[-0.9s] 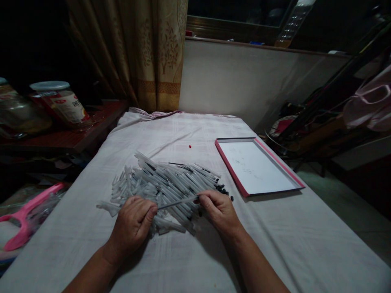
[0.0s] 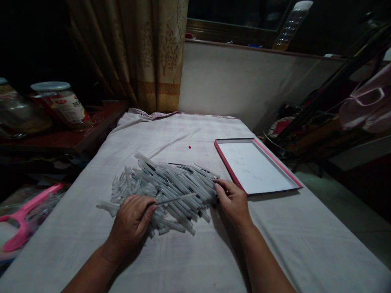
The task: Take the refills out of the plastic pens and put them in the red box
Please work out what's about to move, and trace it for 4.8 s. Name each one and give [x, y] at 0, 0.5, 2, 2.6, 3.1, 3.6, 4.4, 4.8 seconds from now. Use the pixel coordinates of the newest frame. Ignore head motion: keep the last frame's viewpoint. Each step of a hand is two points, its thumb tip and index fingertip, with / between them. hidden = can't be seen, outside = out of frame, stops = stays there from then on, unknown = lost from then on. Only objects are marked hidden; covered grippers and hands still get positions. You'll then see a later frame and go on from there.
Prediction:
pile of translucent plastic pens: [163, 190] [163, 190] [163, 190] [163, 190] [163, 190] [174, 176] [172, 172] [171, 168]
thin pen refill: hidden [201, 187] [213, 171] hidden hidden hidden hidden hidden
left hand: [154, 207]/[156, 205] [150, 204]/[151, 200] [143, 200]/[147, 200] [139, 198]/[141, 185] [155, 215]/[148, 185] [172, 188]/[166, 164] [179, 197]/[179, 174] [194, 201]/[197, 182]
right hand: [216, 186]/[210, 183] [218, 183]/[217, 184] [225, 177]/[221, 184] [213, 185]/[213, 177] [181, 217]/[186, 183] [187, 188]/[191, 166] [209, 169]/[207, 163] [199, 169]/[200, 162]

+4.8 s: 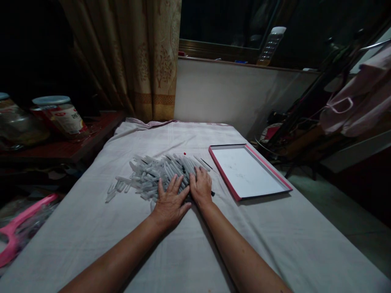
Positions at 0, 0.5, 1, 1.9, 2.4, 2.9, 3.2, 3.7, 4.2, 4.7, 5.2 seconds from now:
black ink pen refill: [206, 164] [205, 162] [206, 164] [208, 166] [208, 168] [195, 158] [183, 169] [176, 174] hidden hidden hidden
translucent plastic pen: hidden hidden hidden [158, 192] [161, 190] [159, 186] [157, 186] [158, 188] [158, 187] [159, 200] [166, 203]
left hand: [189, 207]/[192, 188] [172, 202]/[179, 191] [158, 204]/[159, 188] [155, 201]/[159, 193] [156, 200]/[160, 191] [148, 195]/[152, 190] [147, 195]/[151, 190] [150, 196]/[154, 192] [152, 197]/[153, 192] [148, 206]/[153, 201] [153, 210]/[158, 202]
right hand: [193, 175]/[195, 168] [207, 167]/[202, 163] [211, 170]/[210, 170] [199, 169]/[194, 167] [213, 175]/[213, 175] [199, 162]/[197, 161] [195, 158]/[192, 166] [187, 163]/[183, 172] [185, 192]/[180, 194] [183, 198]/[180, 200] [182, 203]/[178, 201]

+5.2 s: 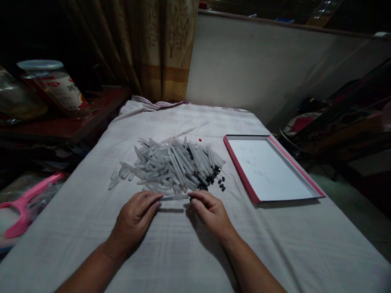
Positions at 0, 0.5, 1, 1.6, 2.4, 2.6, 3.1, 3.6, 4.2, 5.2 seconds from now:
translucent plastic pen: [172, 198] [175, 199] [176, 202] [176, 203] [176, 202] [176, 202] [176, 203] [177, 203] [196, 187] [181, 204]
left hand: [157, 204]/[163, 196] [158, 206]/[165, 197] [159, 206]/[166, 200] [160, 206]/[165, 200] [160, 206]/[166, 200] [160, 207]/[166, 200] [160, 207]/[166, 201] [162, 207]/[168, 201] [172, 198]/[172, 193] [163, 208]/[165, 204]
right hand: [191, 201]/[187, 196] [192, 201]/[189, 200] [195, 202]/[192, 206] [195, 203]/[191, 207] [195, 205]/[190, 203] [194, 206]/[190, 203] [194, 205]/[190, 206] [190, 208]/[187, 202] [213, 191]/[207, 191] [199, 204]/[194, 208]

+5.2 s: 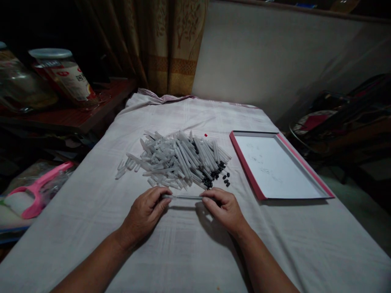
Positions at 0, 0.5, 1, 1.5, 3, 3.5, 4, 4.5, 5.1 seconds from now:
red shallow box: [279, 165] [279, 165] [279, 165] [279, 165] [283, 172] [280, 175] stops
translucent plastic pen: [186, 197] [183, 201] [184, 199] [249, 145] hidden hidden hidden hidden hidden
translucent plastic pen: hidden hidden hidden hidden hidden hidden [197, 175] [181, 186] [176, 183]
left hand: [169, 199]/[170, 196] [169, 202]/[172, 199] [171, 198]/[172, 196] [169, 187]/[168, 179] [170, 192]/[171, 183] [170, 192]/[172, 183] [166, 193]/[170, 185] [169, 198]/[171, 191] [163, 192]/[169, 182]
right hand: [204, 198]/[199, 201] [198, 205]/[191, 208] [196, 203]/[190, 207] [255, 149]/[251, 153] [235, 160]/[232, 150] [215, 156]/[215, 156] [215, 166]/[211, 165] [197, 180]/[191, 178] [203, 177]/[200, 177]

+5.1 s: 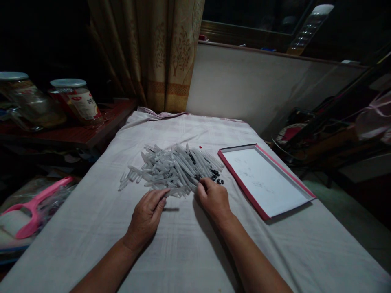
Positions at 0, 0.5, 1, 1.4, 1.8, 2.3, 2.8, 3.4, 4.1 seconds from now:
translucent plastic pen: [176, 190] [174, 190] [173, 192] [181, 200] [172, 196] [180, 200] [183, 201] [184, 203] [185, 204]
black ink pen refill: [197, 180] [214, 184] [204, 190] [194, 198] hidden hidden hidden hidden hidden
left hand: [164, 199]/[170, 191] [162, 198]/[168, 191] [162, 198]/[168, 191] [170, 206]/[176, 198] [166, 203]/[170, 196] [169, 205]/[177, 198] [171, 206]/[178, 198] [172, 208]/[179, 201] [172, 209]/[180, 201]
right hand: [200, 185]/[197, 185] [229, 182]/[228, 186] [227, 187]/[226, 190] [211, 197]/[206, 194] [210, 198]/[206, 197] [206, 198]/[202, 194] [196, 202]/[196, 199] [199, 203]/[194, 205] [200, 203]/[198, 210]

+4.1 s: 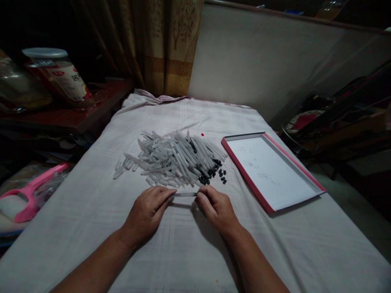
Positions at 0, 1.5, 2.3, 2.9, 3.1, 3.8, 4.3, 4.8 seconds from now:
translucent plastic pen: [183, 195] [183, 194] [183, 196] [184, 195] [185, 197] [190, 187] stops
left hand: [170, 200]/[178, 191] [169, 199]/[177, 192] [170, 200]/[178, 193] [171, 200]/[179, 193] [173, 201]/[180, 194] [166, 181]/[165, 178] [164, 188]/[168, 184] [166, 190]/[171, 186]
right hand: [199, 194]/[197, 201] [198, 198]/[197, 198] [198, 196]/[198, 204] [198, 196]/[199, 207] [191, 202]/[188, 196] [206, 189]/[201, 189] [211, 189]/[204, 189] [210, 191]/[204, 191]

